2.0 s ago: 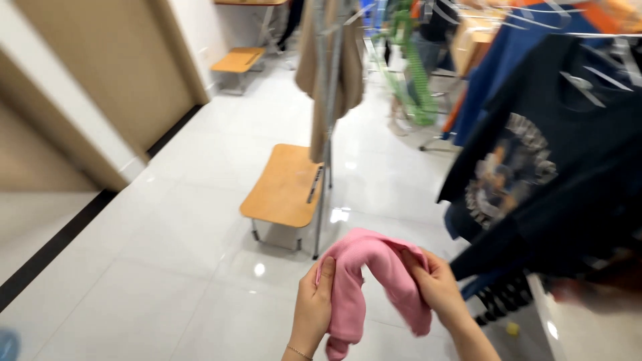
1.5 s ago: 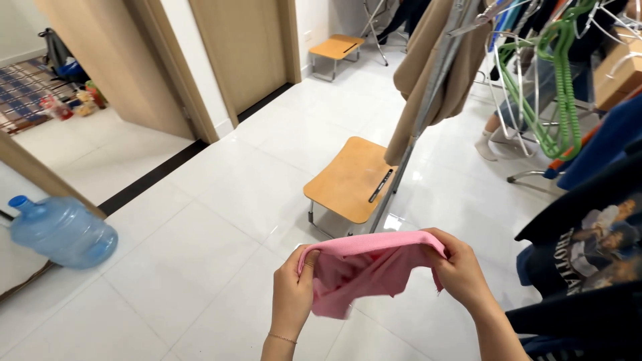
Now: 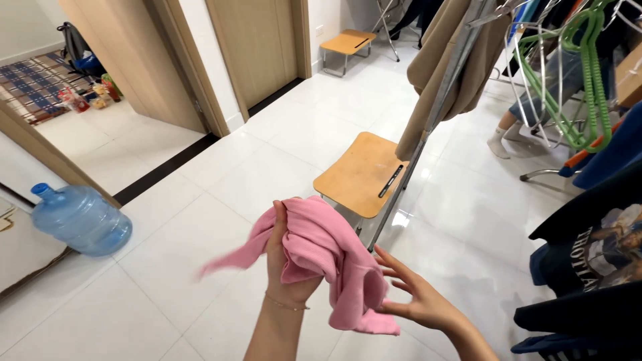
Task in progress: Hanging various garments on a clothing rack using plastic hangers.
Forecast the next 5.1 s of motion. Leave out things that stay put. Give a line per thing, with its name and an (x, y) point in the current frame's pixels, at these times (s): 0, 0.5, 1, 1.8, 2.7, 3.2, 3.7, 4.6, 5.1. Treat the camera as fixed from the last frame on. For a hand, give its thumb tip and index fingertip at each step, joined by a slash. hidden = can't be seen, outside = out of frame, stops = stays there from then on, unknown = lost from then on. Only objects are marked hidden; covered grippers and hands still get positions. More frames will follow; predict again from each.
pink lace-trimmed top: (323, 256) (352, 269) (380, 280) (430, 306) (471, 210) (401, 209) (344, 258) (295, 302) (273, 343)
green plastic hanger: (587, 82) (587, 82) (587, 82) (587, 82) (602, 64) (621, 94) (582, 134) (447, 273) (364, 244)
left hand: (279, 202)/(309, 209) (335, 247)/(340, 238) (353, 253)/(363, 255) (445, 278)/(438, 273) (482, 160)/(484, 164) (401, 163)/(421, 140) (307, 211)/(324, 185) (308, 245)/(288, 246) (206, 271)/(186, 271)
right hand: (375, 303)/(374, 249) (376, 237)/(364, 243) (404, 231)/(392, 229) (435, 243)/(449, 273) (596, 85)/(577, 95) (592, 131)/(600, 125) unknown

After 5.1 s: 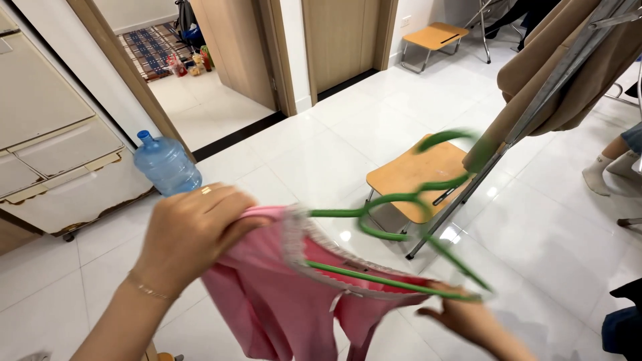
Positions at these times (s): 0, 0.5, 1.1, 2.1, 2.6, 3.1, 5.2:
pink lace-trimmed top: (301, 306) (370, 274) outside outside stops
green plastic hanger: (406, 236) (425, 221) outside outside stops
left hand: (265, 218)/(249, 215) (313, 224)/(302, 223) (524, 264)/(511, 221) outside outside unknown
right hand: (415, 315)/(414, 289) (494, 281)/(504, 269) outside outside unknown

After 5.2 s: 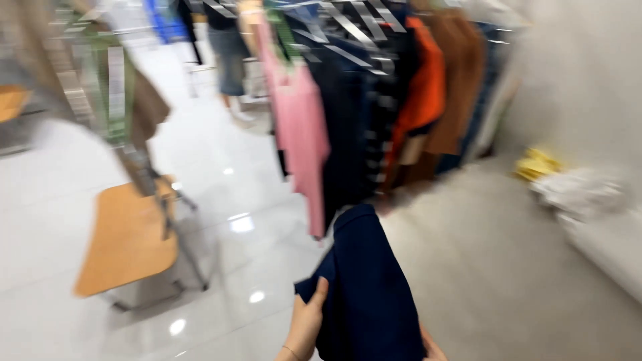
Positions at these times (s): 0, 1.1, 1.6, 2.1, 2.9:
navy pants with white stripes: (366, 291) outside (223, 309) (223, 298) (191, 295)
right hand: (393, 351)/(392, 310) (282, 249)/(268, 260) (256, 244)/(260, 232) (217, 346)/(218, 315) (267, 212)/(254, 183)

